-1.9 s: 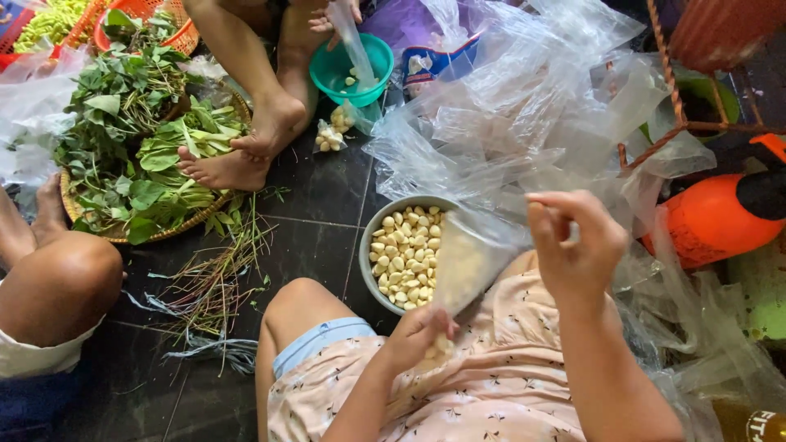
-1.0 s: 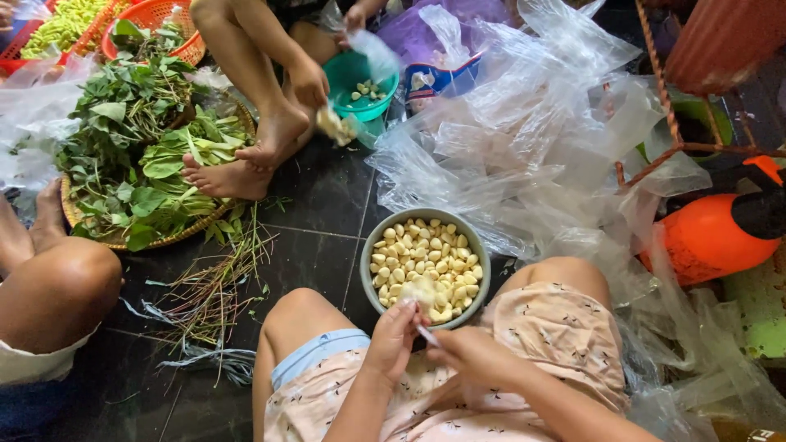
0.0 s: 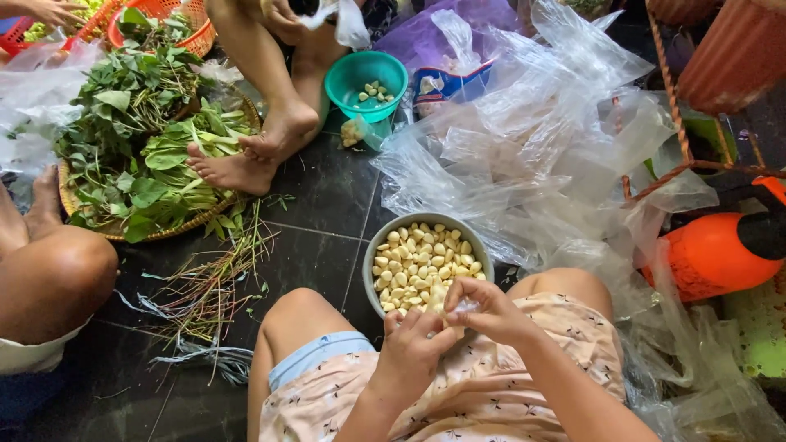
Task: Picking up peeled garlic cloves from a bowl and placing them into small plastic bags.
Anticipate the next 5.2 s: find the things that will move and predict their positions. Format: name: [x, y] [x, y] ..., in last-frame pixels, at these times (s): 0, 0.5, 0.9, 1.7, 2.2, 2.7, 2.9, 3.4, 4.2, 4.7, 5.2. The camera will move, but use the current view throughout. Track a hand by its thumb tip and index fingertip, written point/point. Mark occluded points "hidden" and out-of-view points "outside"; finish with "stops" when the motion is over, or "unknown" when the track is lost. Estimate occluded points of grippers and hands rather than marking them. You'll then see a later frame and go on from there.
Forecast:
small clear plastic bag of garlic: [452, 314] [453, 334] [434, 322] [437, 312] [427, 319] [320, 256] [335, 270] stops
small clear plastic bag of garlic: hidden hidden hidden hidden hidden hidden hidden [523, 227] [423, 287] [439, 272] [425, 274]
left hand: [445, 343]/[458, 335] [444, 339]/[450, 336] [425, 328]/[434, 317] [433, 318]/[430, 309] [426, 318]/[429, 310] [318, 260]/[316, 262] [313, 254]/[291, 252] unknown
right hand: [449, 318]/[453, 312] [444, 322]/[446, 310] [432, 329]/[429, 311] [440, 314]/[426, 310] [428, 312]/[422, 320] [496, 274]/[493, 272] [491, 259]/[488, 250] [547, 235]/[554, 206] [450, 321]/[441, 283] [446, 303]/[453, 290] [442, 291]/[454, 289]

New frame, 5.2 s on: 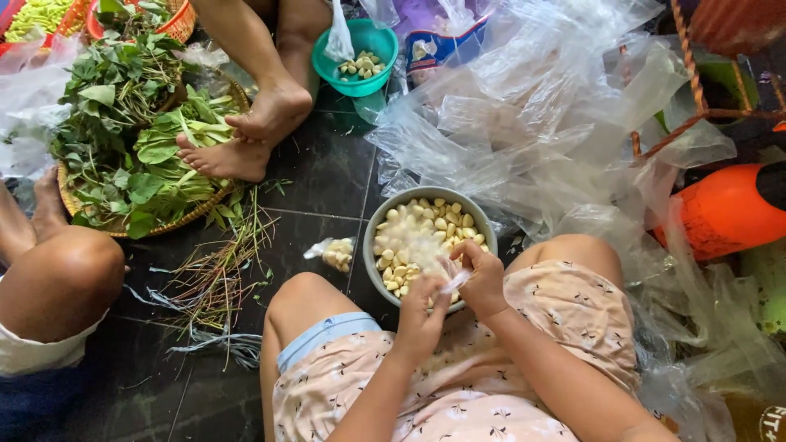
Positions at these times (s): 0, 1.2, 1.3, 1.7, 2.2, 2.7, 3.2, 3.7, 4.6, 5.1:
small clear plastic bag of garlic: [424, 248] [433, 283] [449, 288] [410, 259] [414, 254] [395, 243] [392, 245] [390, 245] [412, 249] [410, 251]
handful of peeled garlic cloves: hidden hidden hidden hidden hidden hidden hidden hidden [455, 233] [422, 227]
left hand: [453, 294]/[451, 295] [431, 300]/[427, 298] [446, 305]/[442, 302] [413, 282]/[426, 274] [419, 278]/[422, 274] [405, 265]/[406, 257] [402, 265]/[402, 260] [404, 262]/[402, 259] [420, 272]/[422, 266] [423, 271]/[419, 267]
right hand: [443, 264]/[455, 261] [447, 283]/[440, 278] [452, 278]/[447, 275] [462, 228]/[467, 222] [417, 264]/[417, 248] [431, 264]/[446, 226] [431, 260]/[458, 237] [434, 261]/[451, 249] [457, 200]/[448, 214] [421, 199]/[414, 220]

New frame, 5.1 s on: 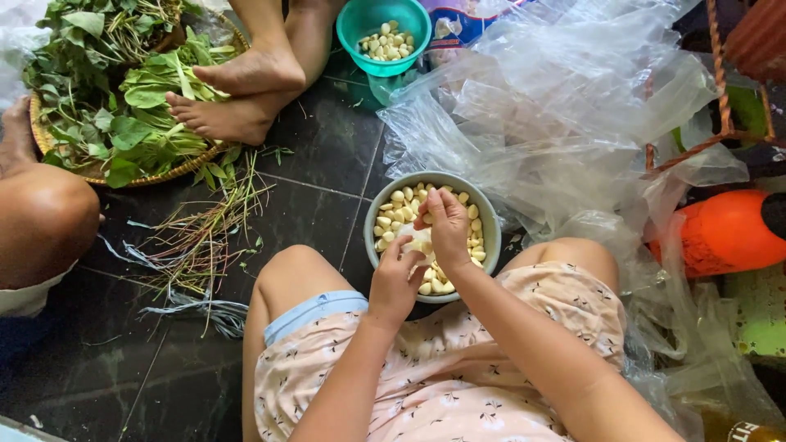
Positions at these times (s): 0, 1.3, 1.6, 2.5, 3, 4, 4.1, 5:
small clear plastic bag of garlic: [415, 241] [416, 251] [419, 248] [408, 240] [395, 232] [389, 227] [389, 227] [405, 231]
left hand: [426, 264]/[423, 259] [431, 269]/[430, 267] [431, 267]/[430, 265] [411, 260]/[412, 259] [403, 251]/[404, 248] [398, 244]/[398, 245] [400, 244]/[399, 245] [411, 255]/[411, 250]
right hand: [436, 189]/[424, 209] [454, 196]/[416, 189] [472, 195]/[441, 192] [435, 229]/[439, 207] [407, 253]/[417, 225] [413, 260]/[418, 235] [413, 262]/[416, 236] [430, 227]/[439, 230]

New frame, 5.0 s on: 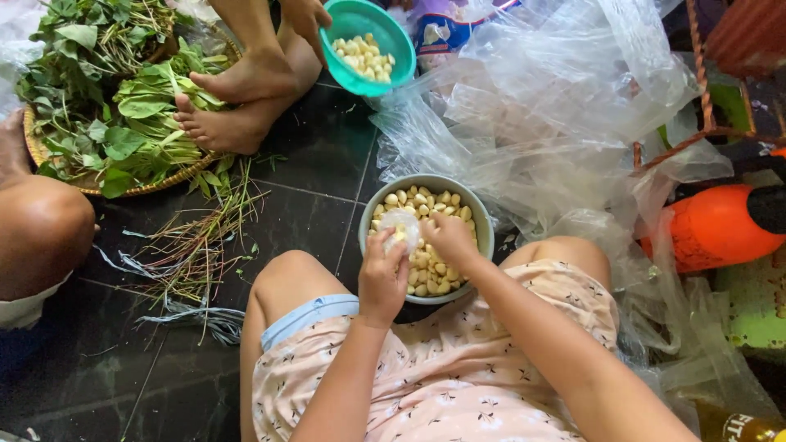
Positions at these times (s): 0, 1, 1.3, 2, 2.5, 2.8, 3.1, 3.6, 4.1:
small clear plastic bag of garlic: [399, 230] [443, 276] [434, 268] [422, 255] [426, 251] [425, 249] [426, 245] [439, 240] [434, 246]
handful of peeled garlic cloves: [442, 233] [506, 215] [538, 223] [443, 226] [458, 211] [479, 237] [479, 227] [480, 208] [442, 217]
left hand: [406, 253]/[406, 248] [455, 291]/[451, 291] [453, 292]/[449, 293] [434, 271]/[435, 272] [440, 276]/[439, 276] [434, 271]/[435, 271] [435, 264]/[436, 267] [439, 258]/[436, 259] [443, 263]/[443, 262]
right hand: [425, 226]/[435, 229] [531, 185]/[509, 190] [568, 196]/[547, 199] [457, 200]/[440, 210] [479, 189]/[458, 197] [473, 228]/[464, 225] [455, 265]/[435, 256] [473, 201]/[462, 202] [437, 199]/[436, 201]

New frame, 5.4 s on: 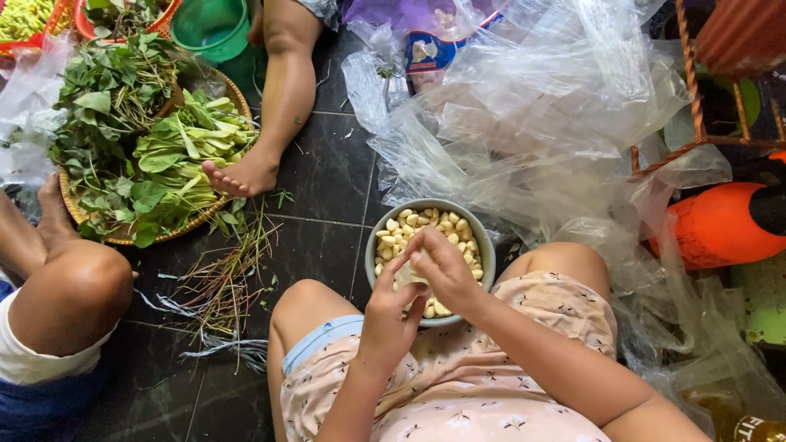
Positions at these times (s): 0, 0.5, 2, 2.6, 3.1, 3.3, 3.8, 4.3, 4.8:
small clear plastic bag of garlic: [411, 275] [399, 286] [432, 289] [422, 281] [402, 283] [486, 275] [463, 358] [425, 325] [441, 319]
left hand: [423, 302]/[429, 288] [419, 308]/[426, 286] [413, 309]/[409, 302] [404, 299]/[409, 283] [452, 317]/[431, 298] [462, 321]/[473, 320] [449, 360]/[439, 340] [418, 322]/[435, 325] [433, 329]/[429, 321]
right hand: [416, 257]/[408, 256] [407, 284]/[396, 268] [446, 283]/[440, 278] [428, 269]/[443, 259] [428, 312]/[426, 309] [523, 211]/[531, 197] [483, 362]/[486, 359] [459, 357]/[456, 353] [447, 326]/[448, 318]

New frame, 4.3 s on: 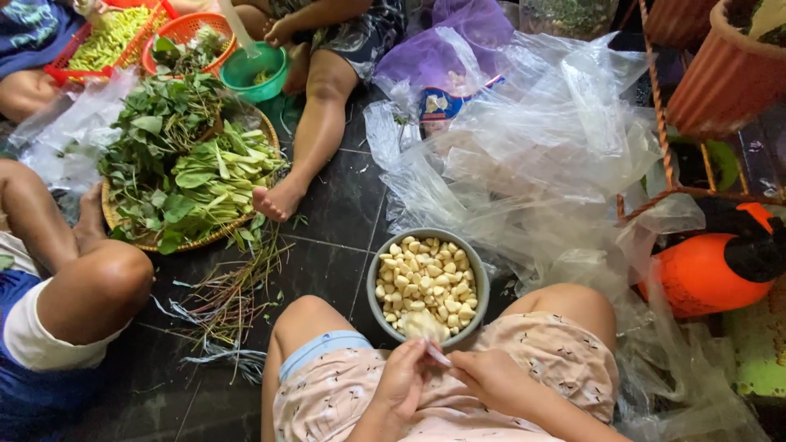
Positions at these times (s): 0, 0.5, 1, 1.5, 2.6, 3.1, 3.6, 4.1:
small clear plastic bag of garlic: [427, 335] [442, 324] [445, 325] [422, 313] [428, 297] [340, 264] [333, 262] [333, 262]
empty clear plastic bag: hidden hidden hidden hidden hidden hidden [501, 245] [422, 276]
left hand: [421, 341]/[437, 345] [434, 344]/[432, 336] [429, 353]/[448, 339] [416, 327]/[421, 315] [430, 308]/[425, 306] [331, 273]/[330, 274] [465, 314]/[447, 280] [457, 328]/[456, 311]
right hand: [457, 376]/[455, 372] [447, 340]/[449, 332] [439, 330]/[441, 319] [419, 329]/[419, 306] [433, 303]/[427, 306] [571, 202]/[591, 185] [466, 295]/[470, 279] [458, 305]/[472, 307]

